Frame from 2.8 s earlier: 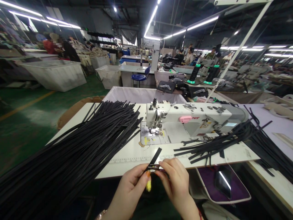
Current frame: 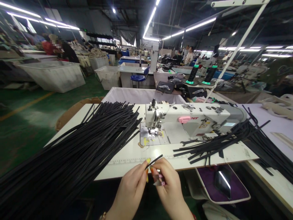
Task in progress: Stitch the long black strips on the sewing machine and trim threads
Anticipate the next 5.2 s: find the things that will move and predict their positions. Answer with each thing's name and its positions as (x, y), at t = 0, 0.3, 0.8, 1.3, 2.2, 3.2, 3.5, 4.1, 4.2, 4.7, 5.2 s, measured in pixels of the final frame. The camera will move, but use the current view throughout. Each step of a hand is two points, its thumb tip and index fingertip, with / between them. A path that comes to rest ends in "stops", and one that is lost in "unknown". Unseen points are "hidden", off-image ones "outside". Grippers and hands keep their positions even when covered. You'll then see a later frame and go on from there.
long black fabric strip: (153, 162) (153, 163) (126, 150) (149, 159) (152, 162) (147, 161) (147, 161) (149, 164) (149, 163) (153, 170) (149, 163)
pink-handled thread snips: (159, 180) (158, 192) (203, 177) (162, 162) (160, 164) (162, 169) (159, 168) (173, 169) (173, 176) (180, 174) (163, 175)
left hand: (145, 172)/(152, 162) (148, 169)/(155, 165) (129, 156)/(130, 156) (146, 169)/(151, 162) (149, 173)/(155, 164) (147, 169)/(150, 162) (147, 170)/(149, 162) (149, 172)/(153, 165) (149, 172)/(152, 164) (151, 171)/(154, 172) (149, 169)/(152, 165)
right hand: (154, 171)/(151, 174) (157, 176)/(151, 176) (180, 168)/(180, 178) (162, 165)/(161, 160) (159, 167)/(157, 164) (160, 172)/(160, 166) (157, 170)/(156, 164) (169, 172)/(169, 163) (162, 175)/(165, 163) (167, 167)/(168, 177) (157, 168)/(155, 163)

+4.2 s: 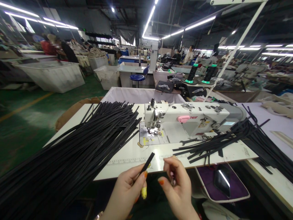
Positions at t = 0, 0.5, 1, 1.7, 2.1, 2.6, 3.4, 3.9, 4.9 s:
long black fabric strip: (147, 163) (152, 170) (148, 163) (145, 163) (151, 165) (148, 164) stops
pink-handled thread snips: (172, 176) (179, 174) (161, 175) (172, 173) (179, 174) (165, 167) (166, 163) (159, 167) (172, 173)
left hand: (148, 172)/(151, 164) (150, 171)/(153, 172) (148, 169)/(151, 165) (144, 166)/(146, 168) (150, 167)/(150, 174) (149, 168)/(148, 170) (149, 172)/(153, 170) (146, 171)/(149, 161) (147, 171)/(151, 163)
right hand: (161, 175)/(163, 163) (166, 167)/(166, 177) (155, 168)/(154, 163) (159, 170)/(159, 179) (167, 169)/(166, 176) (164, 169)/(163, 164) (165, 167)/(164, 158) (158, 171)/(156, 164) (161, 170)/(164, 159)

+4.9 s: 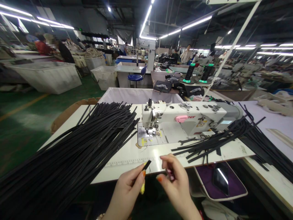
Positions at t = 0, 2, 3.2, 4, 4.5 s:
long black fabric strip: (146, 167) hidden (176, 174) (150, 145) (148, 144)
pink-handled thread snips: (169, 174) hidden (198, 197) (157, 149) (152, 142)
right hand: (159, 171)/(161, 161) (206, 173)/(203, 179) (186, 195)/(172, 178) (150, 146)/(150, 141) (148, 143)/(146, 143)

